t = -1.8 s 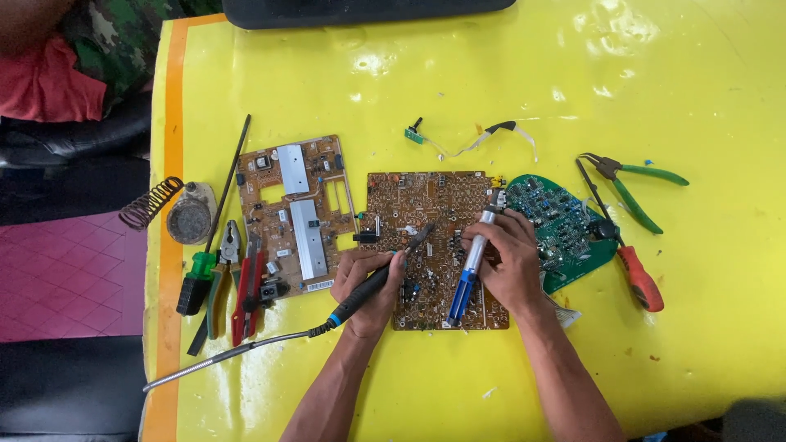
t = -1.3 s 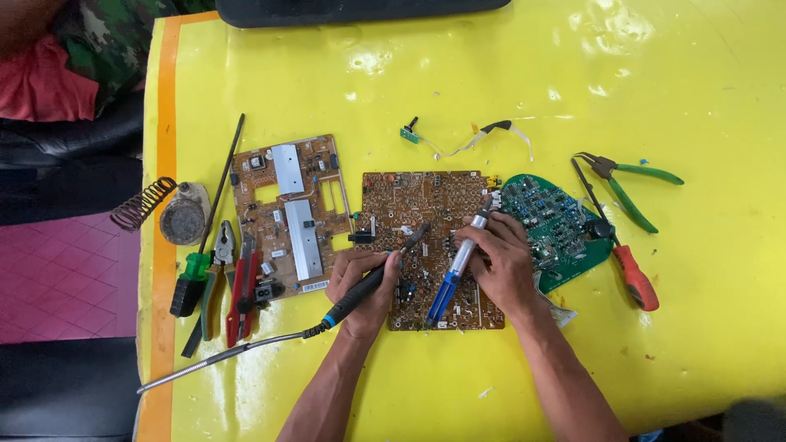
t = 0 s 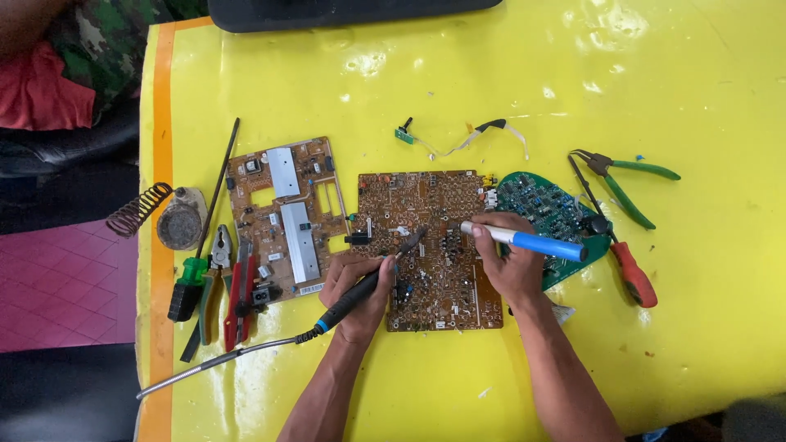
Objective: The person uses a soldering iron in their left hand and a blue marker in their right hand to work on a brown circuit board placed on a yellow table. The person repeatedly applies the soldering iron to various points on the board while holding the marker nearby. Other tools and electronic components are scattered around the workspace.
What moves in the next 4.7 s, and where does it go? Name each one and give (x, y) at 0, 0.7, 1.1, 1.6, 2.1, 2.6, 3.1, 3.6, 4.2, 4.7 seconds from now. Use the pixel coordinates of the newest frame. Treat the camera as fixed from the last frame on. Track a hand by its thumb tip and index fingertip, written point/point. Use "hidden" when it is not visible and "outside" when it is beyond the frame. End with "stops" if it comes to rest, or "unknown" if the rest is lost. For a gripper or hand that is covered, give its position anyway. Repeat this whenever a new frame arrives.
black and blue soldering iron: (355, 295) (352, 296) (350, 295) (347, 294) (349, 292) (349, 294) (349, 292) (348, 292) (342, 292) (339, 295)
blue and silver marker-like pump: (524, 241) (530, 245) (525, 265) (501, 279) (499, 276) (506, 273) (504, 271) (504, 270) (519, 266) (521, 255)
left hand: (391, 257)/(381, 262) (386, 257)/(379, 262) (387, 259)/(380, 264) (384, 259)/(378, 264) (385, 259)/(380, 262) (386, 260)/(380, 262) (386, 259)/(381, 263) (387, 257)/(381, 260) (377, 257)/(373, 259) (370, 256)/(366, 262)
right hand: (476, 226)/(471, 221) (483, 232)/(480, 229) (470, 245)/(472, 236) (462, 254)/(459, 233) (458, 250)/(458, 230) (463, 248)/(461, 229) (461, 244)/(460, 226) (459, 239)/(463, 221) (483, 235)/(480, 210) (472, 227)/(473, 218)

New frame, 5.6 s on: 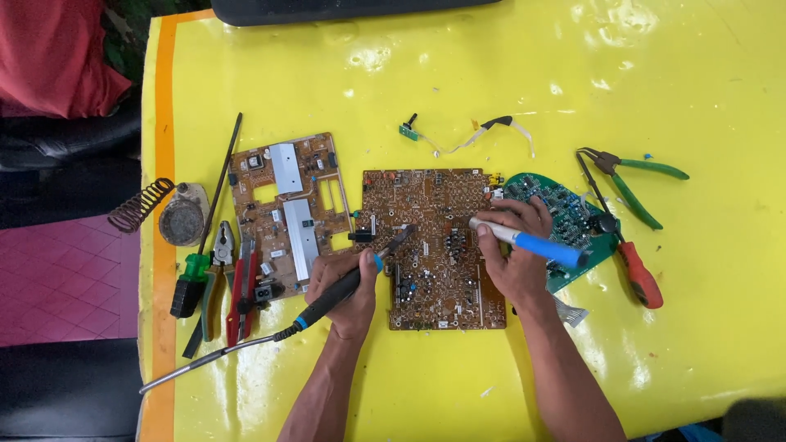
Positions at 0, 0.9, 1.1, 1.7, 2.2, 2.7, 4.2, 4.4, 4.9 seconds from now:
black and blue soldering iron: (336, 292) (334, 286) (331, 296) (334, 286) (329, 283) (322, 286) (329, 270) stops
blue and silver marker-like pump: (528, 242) (520, 254) (484, 265) (481, 257) (457, 235) (459, 224) (472, 225) (474, 224) (465, 227)
left hand: (368, 254)/(365, 262) (361, 248)/(360, 257) (359, 251)/(357, 261) (361, 247)/(359, 259) (357, 244)/(355, 256) (346, 246)/(347, 259) (364, 237)/(357, 242) stops
right hand: (480, 223)/(479, 219) (472, 230)/(471, 219) (442, 246)/(441, 235) (435, 251)/(434, 241) (421, 216)/(420, 206) (418, 217)/(415, 213) (431, 210)/(430, 203) (432, 210)/(430, 205) (428, 208)/(428, 197)

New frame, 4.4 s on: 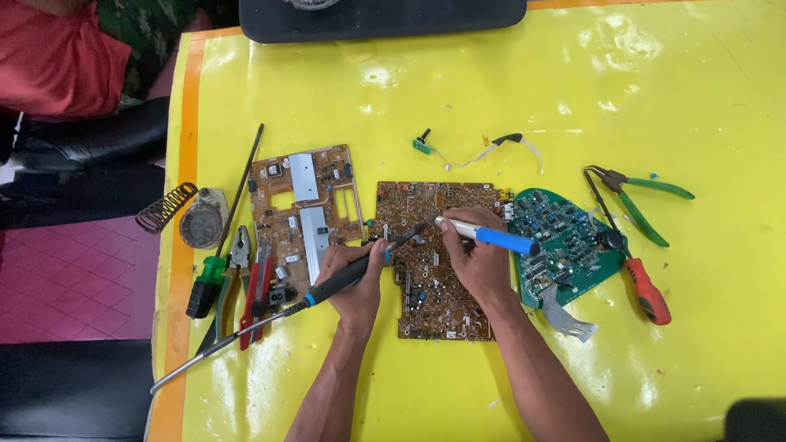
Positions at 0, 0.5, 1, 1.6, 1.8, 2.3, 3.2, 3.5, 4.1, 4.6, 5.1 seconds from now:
blue and silver marker-like pump: (485, 236) (477, 239) (477, 239) (483, 235) (483, 240) (475, 243) (463, 239) (465, 242) (477, 245) (480, 242) (485, 242)

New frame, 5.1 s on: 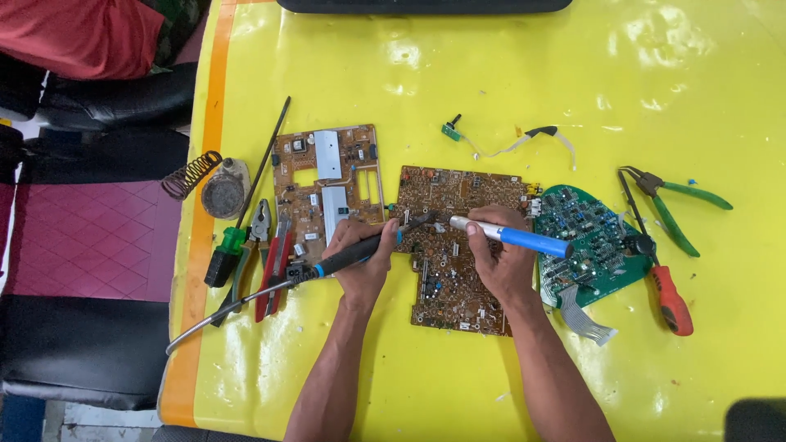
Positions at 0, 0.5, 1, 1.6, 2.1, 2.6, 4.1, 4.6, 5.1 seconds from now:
black and blue soldering iron: (356, 252) (340, 254) (346, 257) (348, 256) (350, 258) (362, 259) (354, 265) (333, 267) (335, 275)
blue and silver marker-like pump: (510, 236) (511, 234) (512, 234) (497, 237) (506, 234) (506, 233) (515, 233) (527, 251) (524, 262)
left hand: (394, 224)/(384, 230) (374, 223)/(373, 235) (385, 228)/(382, 239) (389, 228)/(385, 237) (388, 228)/(384, 238) (398, 228)/(392, 235) (393, 236)/(379, 236) (378, 243)/(366, 244) (382, 250)/(371, 250)
right hand: (470, 221)/(471, 215) (474, 217)/(476, 212) (474, 218)/(474, 213) (461, 222)/(463, 215) (469, 219)/(470, 214) (470, 217)/(475, 208) (478, 215)/(478, 214) (471, 225)/(473, 212) (472, 246)/(477, 239)

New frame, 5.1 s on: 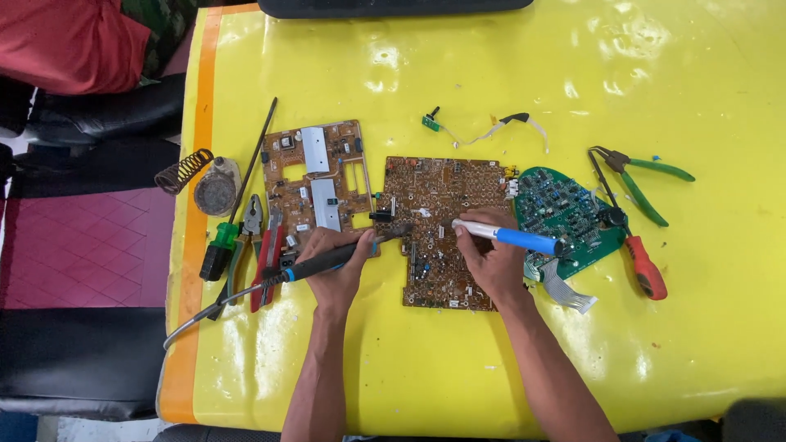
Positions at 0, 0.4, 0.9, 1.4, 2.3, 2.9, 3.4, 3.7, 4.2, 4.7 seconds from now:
black and blue soldering iron: (328, 259) (332, 262) (326, 264) (330, 263) (332, 270) (335, 271) (343, 271) (345, 272) stops
blue and silver marker-like pump: (506, 236) (497, 240) (472, 242) (465, 240) (471, 240) (487, 234) (487, 240) stops
left hand: (372, 234)/(361, 234) (373, 233)/(364, 235) (367, 235)/(358, 237) (371, 235)/(363, 237) (368, 238)/(361, 240) (372, 239)/(364, 242) (385, 244)/(372, 245) stops
right hand: (457, 225)/(461, 218) (452, 230)/(451, 217) (430, 233)/(428, 218) (425, 227)/(425, 215) (431, 230)/(429, 219) (444, 223)/(442, 216) stops

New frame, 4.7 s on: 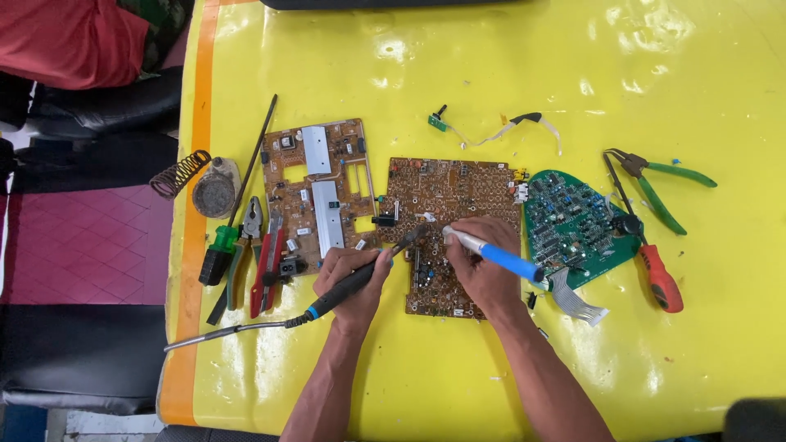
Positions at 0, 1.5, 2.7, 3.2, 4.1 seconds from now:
blue and silver marker-like pump: (491, 252) (497, 246) (482, 239) (482, 240) (486, 226)
right hand: (449, 237)/(449, 228) (458, 223)/(459, 210) (446, 217)/(446, 202) (443, 220)/(443, 205) (441, 214)/(442, 200)

